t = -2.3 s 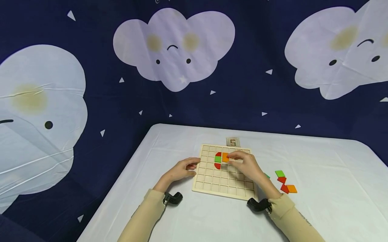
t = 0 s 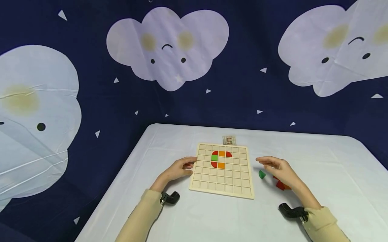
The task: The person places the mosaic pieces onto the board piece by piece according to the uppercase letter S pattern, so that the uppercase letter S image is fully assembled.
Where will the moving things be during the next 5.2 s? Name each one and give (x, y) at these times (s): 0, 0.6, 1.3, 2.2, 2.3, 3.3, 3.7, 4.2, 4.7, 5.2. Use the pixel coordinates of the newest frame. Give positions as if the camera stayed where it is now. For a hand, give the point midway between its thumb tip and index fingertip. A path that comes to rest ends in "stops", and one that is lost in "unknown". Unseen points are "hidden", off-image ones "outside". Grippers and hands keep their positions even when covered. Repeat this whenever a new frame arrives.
dark green quarter-circle tile: (262, 175) (262, 175) (261, 170) (261, 166) (261, 165) (229, 157) (228, 163) (228, 165) stops
right hand: (261, 163) (262, 174) (260, 170) (262, 165) (262, 164) (231, 156) (229, 162) (228, 165) (228, 163) (245, 146)

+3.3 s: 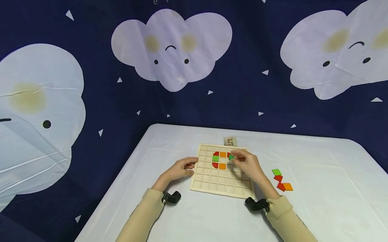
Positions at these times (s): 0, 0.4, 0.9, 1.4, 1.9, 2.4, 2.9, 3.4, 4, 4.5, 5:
dark green quarter-circle tile: (231, 157) (230, 164) (229, 166) stops
light green square tile: (277, 172) (277, 172) (277, 172) (277, 172) (277, 172) (277, 172) (277, 172) (277, 171) (277, 169) (278, 160) (260, 159)
right hand: (232, 157) (230, 163) (229, 165) (229, 164) (246, 147) (274, 153) (279, 167) (277, 168) (279, 168) (281, 160) (263, 158)

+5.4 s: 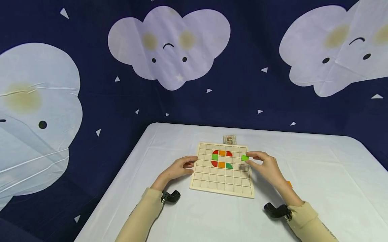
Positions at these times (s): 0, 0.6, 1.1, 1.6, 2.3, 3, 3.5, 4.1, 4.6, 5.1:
light green square tile: (245, 158) (230, 165) (230, 171) stops
right hand: (247, 157) (232, 165) (230, 171) (230, 172) (249, 156) (277, 169) (275, 170) (275, 172) (277, 171) (272, 173)

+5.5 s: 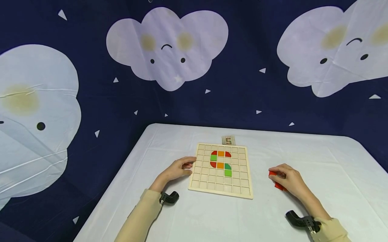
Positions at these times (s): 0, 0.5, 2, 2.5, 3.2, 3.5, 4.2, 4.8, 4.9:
red quarter-circle tile: (273, 173) (274, 172) (228, 178) stops
right hand: (271, 173) (271, 172) (225, 180) (225, 180) (228, 167) (244, 163) (288, 175) (285, 183) (283, 183)

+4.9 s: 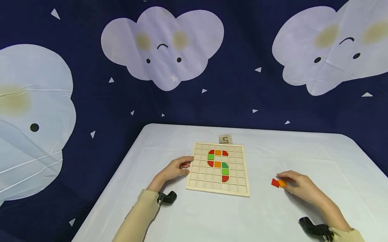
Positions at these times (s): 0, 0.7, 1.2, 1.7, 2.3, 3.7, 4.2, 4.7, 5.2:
orange square tile: (282, 184) (284, 176) (266, 164) (229, 166) (217, 174) (217, 178) stops
right hand: (280, 181) (283, 174) (264, 164) (227, 166) (215, 173) (229, 161) (271, 168) (276, 181) (271, 179)

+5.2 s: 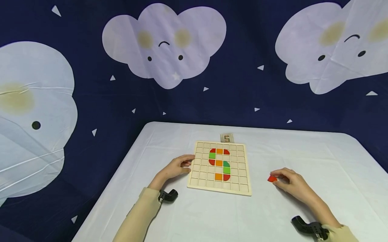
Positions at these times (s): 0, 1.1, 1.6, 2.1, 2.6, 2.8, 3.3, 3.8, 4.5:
red quarter-circle tile: (272, 179) (272, 163) (246, 159) (229, 158) (214, 163) (211, 167) (211, 174) stops
right hand: (273, 178) (271, 163) (245, 159) (227, 159) (212, 164) (210, 168) (208, 175) (208, 176) (207, 173)

